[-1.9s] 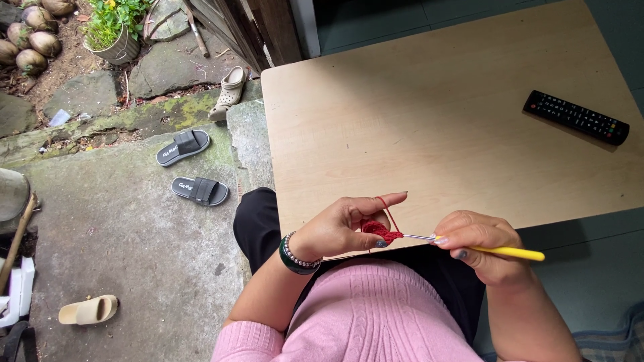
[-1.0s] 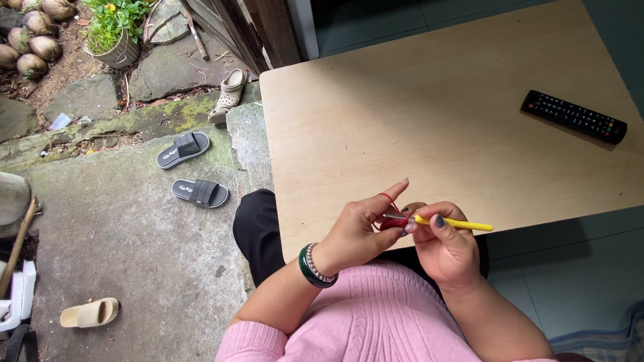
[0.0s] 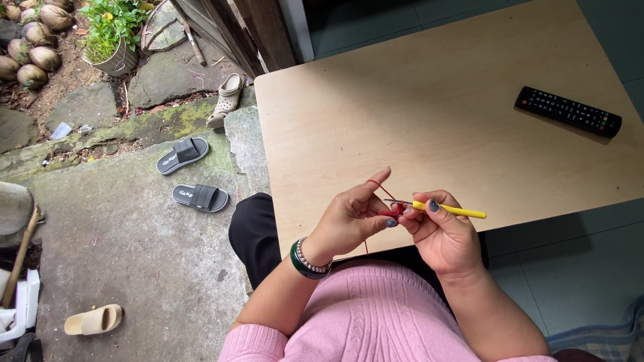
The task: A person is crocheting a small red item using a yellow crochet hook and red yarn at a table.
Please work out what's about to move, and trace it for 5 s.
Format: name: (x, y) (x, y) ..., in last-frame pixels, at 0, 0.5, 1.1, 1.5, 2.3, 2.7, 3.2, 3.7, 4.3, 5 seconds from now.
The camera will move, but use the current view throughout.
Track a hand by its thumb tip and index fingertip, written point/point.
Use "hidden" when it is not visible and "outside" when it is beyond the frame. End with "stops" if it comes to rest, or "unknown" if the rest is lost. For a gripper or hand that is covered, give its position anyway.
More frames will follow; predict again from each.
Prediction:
yellow crochet hook: (437, 208) (435, 210) (434, 206) (431, 207) (441, 208) (443, 206) (461, 211) (452, 237) (432, 256) (453, 218)
small red crochet piece: (390, 214) (394, 214) (392, 214) (390, 216) (401, 212) (402, 226) (396, 232) (392, 220) stops
left hand: (395, 224)/(389, 173) (390, 213)/(392, 167) (393, 218)/(381, 158) (393, 216)/(393, 178) (402, 218)/(400, 183) (398, 231)/(398, 183) (393, 232)/(398, 190) (390, 223)/(390, 178) (384, 227)/(390, 176) (383, 218)/(403, 199)
right hand: (431, 204)/(419, 197) (428, 205)/(417, 199) (430, 200)/(417, 196) (427, 203)/(415, 197) (439, 202)/(431, 194) (448, 198)/(435, 203) (450, 212)/(437, 216) (422, 227)/(415, 222) (406, 241)/(404, 235) (441, 217)/(425, 215)

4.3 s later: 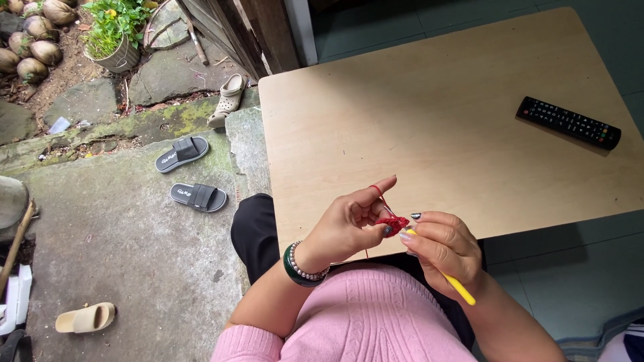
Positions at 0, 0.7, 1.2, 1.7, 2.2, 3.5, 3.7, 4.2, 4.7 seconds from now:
yellow crochet hook: (436, 261) (456, 224) (437, 215) (435, 215) (429, 215) (471, 238) (458, 231) (439, 217) (438, 221)
small red crochet piece: (392, 225) (394, 222) (392, 215) (388, 216) (389, 211) (386, 239) (385, 232) (400, 220) (397, 214)
left hand: (388, 231)/(395, 181) (387, 222)/(408, 204) (396, 217)/(402, 203) (401, 224)/(400, 193) (393, 214)/(387, 188) (394, 250)/(404, 213) (401, 241)/(407, 210) (404, 225)/(407, 194) (398, 218)/(395, 187)
right hand: (410, 246)/(408, 239) (444, 222)/(429, 220) (432, 209)/(418, 206) (430, 209)/(419, 204) (423, 209)/(413, 200) (451, 243)/(438, 239) (442, 231)/(428, 227) (439, 211)/(430, 207) (433, 213)/(424, 206)

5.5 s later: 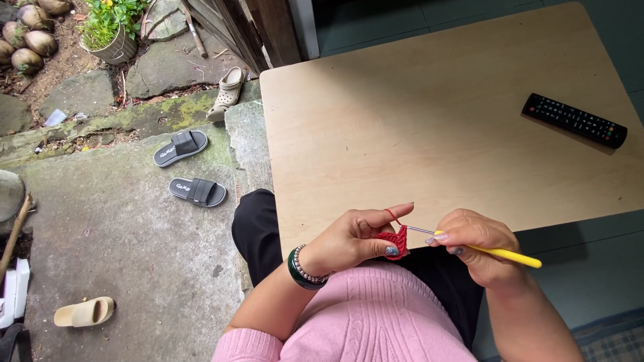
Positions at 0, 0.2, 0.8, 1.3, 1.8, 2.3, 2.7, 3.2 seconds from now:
yellow crochet hook: (473, 245) (469, 253) (466, 257) (469, 255) (482, 240) (449, 217) (439, 235) (440, 218)
small red crochet piece: (394, 243) (393, 246) (392, 242) (389, 237) (394, 235) (405, 222) (402, 221) (408, 210)
left hand: (398, 252)/(410, 207) (397, 253)/(412, 210) (399, 249)/(413, 211) (393, 245)/(407, 207) (395, 240)/(412, 225) (410, 231)/(417, 215) (413, 229)/(418, 209) (407, 217)/(407, 187)
right hand: (448, 251)/(437, 242) (449, 256)/(436, 250) (442, 258)/(431, 252) (444, 256)/(433, 250) (463, 244)/(448, 239) (447, 213)/(437, 209) (429, 228)/(425, 216) (435, 214)/(433, 203)

